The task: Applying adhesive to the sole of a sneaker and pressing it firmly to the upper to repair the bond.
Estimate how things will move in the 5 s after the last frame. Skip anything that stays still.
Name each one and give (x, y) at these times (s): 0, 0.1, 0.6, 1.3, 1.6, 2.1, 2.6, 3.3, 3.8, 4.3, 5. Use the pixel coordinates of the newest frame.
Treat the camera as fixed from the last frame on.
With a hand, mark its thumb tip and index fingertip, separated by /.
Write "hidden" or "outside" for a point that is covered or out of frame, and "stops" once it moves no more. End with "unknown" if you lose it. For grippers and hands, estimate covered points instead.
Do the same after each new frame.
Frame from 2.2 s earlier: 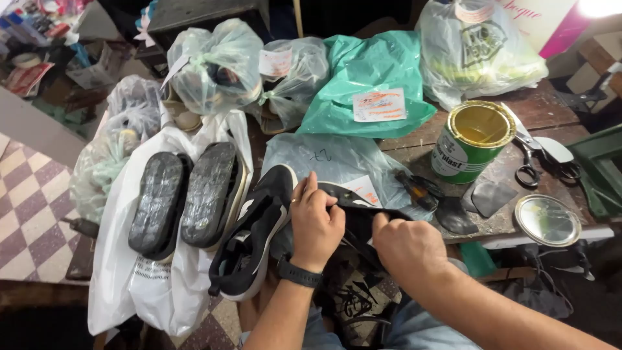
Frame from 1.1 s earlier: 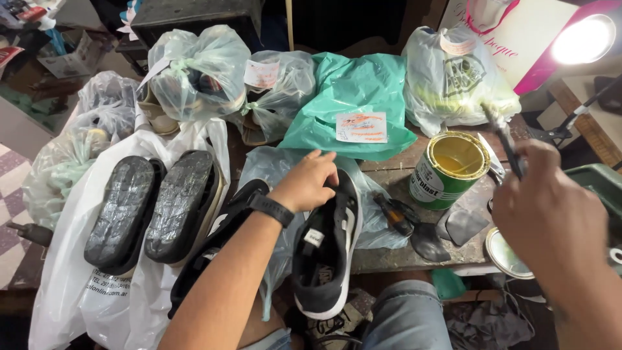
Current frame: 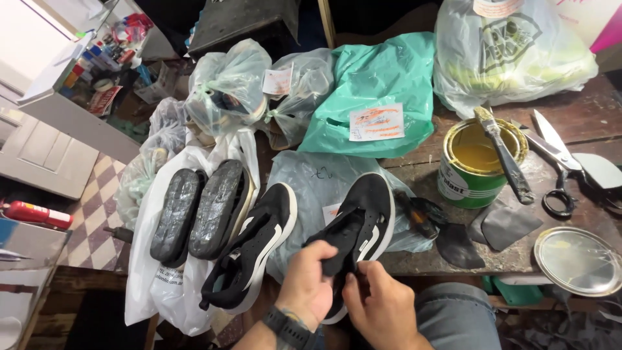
black sneaker with white stripe and sole: (354, 238) (356, 241) (357, 247) (347, 254) stops
left hand: (334, 249)/(337, 240) (328, 257)/(328, 246) (298, 223)/(350, 228) (337, 260)/(348, 255) (327, 257)/(343, 249) (314, 251)/(340, 243) (316, 248)/(340, 242) (317, 250)/(339, 245) stops
right hand: (351, 278)/(358, 271) (347, 285)/(353, 277) (429, 227)/(426, 211) (354, 186)/(342, 177) (352, 187)/(342, 177) (376, 248)/(381, 238) (364, 250)/(369, 244) (372, 253)/(372, 258) (359, 250)/(365, 246) (370, 258)/(372, 258) (368, 253)/(371, 255)

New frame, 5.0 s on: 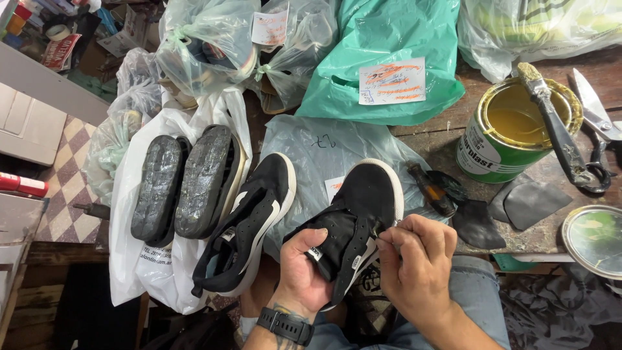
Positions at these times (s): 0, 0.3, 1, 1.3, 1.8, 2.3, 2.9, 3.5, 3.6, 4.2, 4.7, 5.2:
left hand: (326, 234)/(348, 227) (324, 233)/(348, 227) (321, 232)/(347, 224) (324, 232)/(351, 224) (326, 235)/(358, 222) (321, 233)/(351, 224) (330, 234)/(356, 219) (330, 241)/(362, 223) (331, 240)/(361, 223) (325, 237)/(355, 222) stops
right hand: (385, 236)/(389, 239) (378, 229)/(384, 233) (404, 238)/(437, 214) (382, 227)/(431, 187) (377, 230)/(445, 169) (402, 237)/(464, 178) (372, 226)/(433, 195) (379, 231)/(449, 167) (383, 233)/(450, 170) (386, 220)/(455, 167) (404, 224)/(467, 198) (389, 222)/(451, 193)

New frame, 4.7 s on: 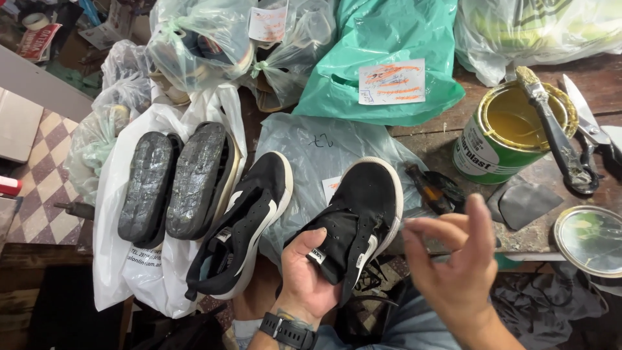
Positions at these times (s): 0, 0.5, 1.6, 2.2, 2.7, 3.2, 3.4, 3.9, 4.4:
left hand: (325, 233)/(353, 220) (327, 234)/(353, 221) (325, 231)/(353, 220) (327, 233)/(353, 222) (325, 232)/(351, 220) (320, 231)/(353, 220) (319, 230)/(351, 220) (309, 227)/(344, 216) (308, 225)/(342, 214)
right hand: (409, 224)/(478, 198) (392, 222)/(460, 192) (384, 237)/(454, 199) (400, 217)/(431, 195) (393, 212)/(403, 196) (391, 223)/(408, 221) (383, 223)/(386, 230) (401, 276)/(403, 214) (400, 279)/(410, 203)

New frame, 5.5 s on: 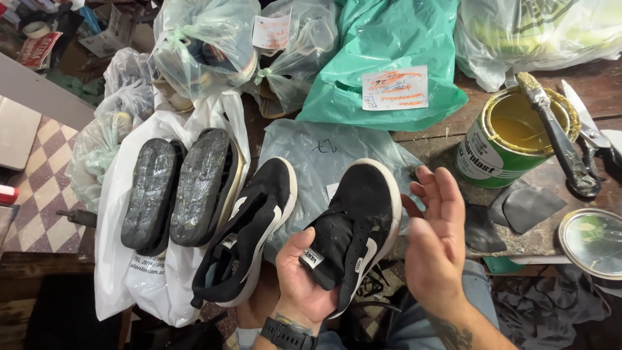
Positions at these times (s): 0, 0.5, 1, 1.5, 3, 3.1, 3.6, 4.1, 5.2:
black sneaker with white stripe and sole: (354, 235) (352, 234) (351, 235) (352, 235) (353, 234) (353, 235) (352, 224) (366, 226) (360, 223)
left hand: (313, 232)/(343, 220) (309, 228)/(343, 217) (307, 227)/(344, 220) (309, 228)/(345, 219) (311, 227)/(348, 214) (311, 229)/(347, 213) (308, 221)/(338, 204) (323, 217)/(368, 204) (314, 208)/(360, 206)
right hand: (416, 224)/(441, 174) (378, 280)/(404, 226) (374, 242)/(452, 188) (375, 235)/(431, 176) (462, 254)/(491, 185) (444, 229)/(469, 169) (434, 191)/(414, 175) (410, 183)/(387, 153) (404, 190)/(385, 155)

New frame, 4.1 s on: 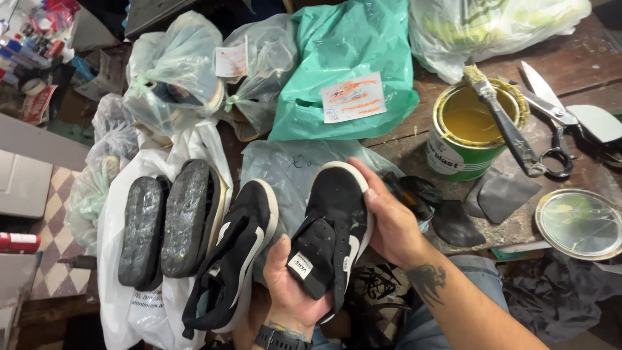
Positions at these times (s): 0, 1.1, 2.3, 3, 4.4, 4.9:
black sneaker with white stripe and sole: (332, 238) (326, 236) (326, 237) (322, 237) stops
left hand: (286, 236)/(333, 215) (279, 228)/(326, 218) (281, 226)/(326, 213) (274, 225)/(321, 215) (272, 225)/(317, 218) (267, 225)/(313, 214)
right hand: (368, 191)/(350, 162) (362, 199)/(346, 165) (377, 247)/(371, 174) (389, 246)/(393, 174) (352, 242)/(409, 181) (370, 234)/(408, 182)

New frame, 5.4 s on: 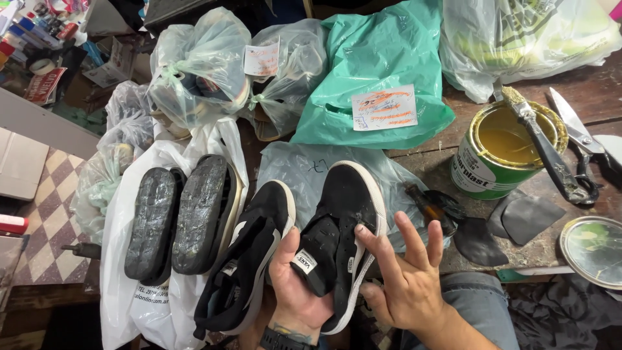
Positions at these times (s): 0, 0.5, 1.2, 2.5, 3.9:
left hand: (293, 228)/(347, 213) (293, 230)/(340, 216) (292, 230)/(343, 218) (301, 237)/(345, 216) (311, 260)/(326, 262)
right hand: (366, 291)/(367, 231) (434, 334)/(444, 256) (378, 297)/(365, 237) (398, 216)/(409, 182) (370, 163)/(347, 143)

